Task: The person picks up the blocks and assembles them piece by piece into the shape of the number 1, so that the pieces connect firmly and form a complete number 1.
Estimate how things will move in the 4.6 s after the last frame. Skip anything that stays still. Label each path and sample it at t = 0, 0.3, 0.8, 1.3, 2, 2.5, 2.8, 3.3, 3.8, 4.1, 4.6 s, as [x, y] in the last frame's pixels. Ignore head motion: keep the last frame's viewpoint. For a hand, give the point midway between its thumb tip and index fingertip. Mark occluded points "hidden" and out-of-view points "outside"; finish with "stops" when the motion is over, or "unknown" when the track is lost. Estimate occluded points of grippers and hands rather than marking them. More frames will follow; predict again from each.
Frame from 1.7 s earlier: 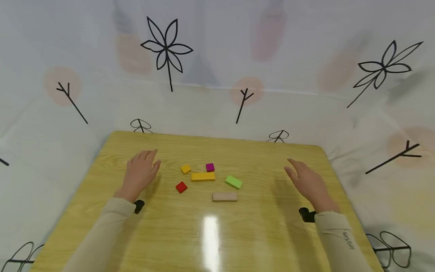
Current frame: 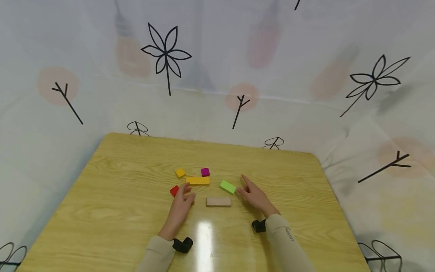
long yellow block: [198, 181] [198, 181] [198, 181] [198, 181] [199, 184] [197, 188] [196, 192] [196, 194] [194, 199] [194, 201] [194, 209]
light green block: [228, 187] [228, 187] [228, 187] [228, 187] [228, 185] [232, 185] [231, 186] [232, 187] [238, 183] [238, 185] [231, 188]
left hand: [198, 188] [196, 186] [194, 182] [200, 182] [200, 189] [198, 193] [197, 198] [197, 199] [194, 204] [194, 207] [194, 211]
right hand: [245, 182] [247, 179] [249, 179] [242, 176] [234, 180] [238, 181] [236, 184] [240, 181] [246, 180] [246, 182] [240, 185]

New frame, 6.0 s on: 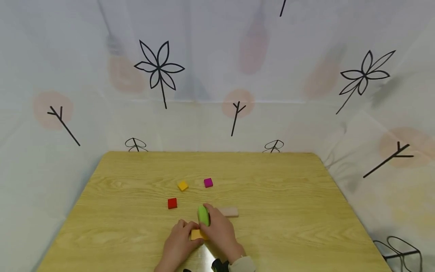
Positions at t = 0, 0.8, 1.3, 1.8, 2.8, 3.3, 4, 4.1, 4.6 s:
right hand: [208, 214] [209, 218] [207, 220] [208, 221] [209, 221] [209, 221] [220, 211] [224, 209] [232, 207]

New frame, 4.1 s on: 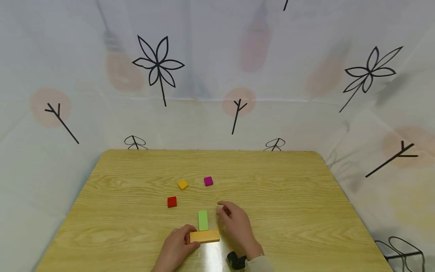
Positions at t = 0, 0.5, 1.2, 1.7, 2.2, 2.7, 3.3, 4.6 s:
left hand: [205, 239] [205, 238] [205, 238] [205, 238] [205, 238] [205, 237] [203, 234] [200, 229]
right hand: [224, 208] [232, 206] [234, 209] [233, 210] [232, 210] [235, 205] [234, 198] [237, 197]

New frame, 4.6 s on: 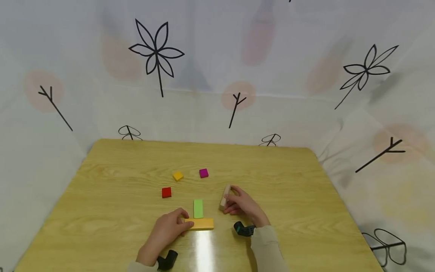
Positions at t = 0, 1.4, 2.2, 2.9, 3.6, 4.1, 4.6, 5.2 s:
long plain wooden block: [226, 197] [214, 194] [210, 188] [210, 193] [203, 191] [204, 190] [201, 190] [198, 187]
right hand: [233, 191] [221, 187] [216, 183] [216, 185] [209, 185] [208, 184] [206, 184] [203, 180]

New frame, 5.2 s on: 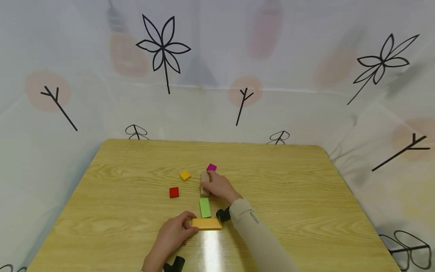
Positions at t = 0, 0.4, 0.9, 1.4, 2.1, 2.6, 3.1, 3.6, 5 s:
right hand: [210, 178] [209, 179] [210, 182] [211, 185] [208, 190] [208, 190] [210, 190] [210, 190] [214, 185]

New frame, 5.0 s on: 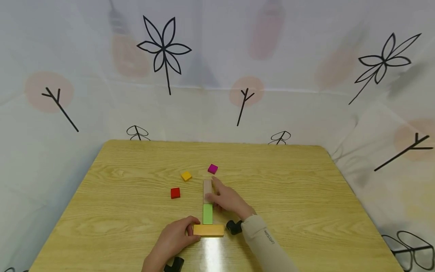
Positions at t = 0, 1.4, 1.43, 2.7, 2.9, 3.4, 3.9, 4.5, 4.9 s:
right hand: [215, 186] [227, 171] [227, 170] [216, 165] [216, 167] stops

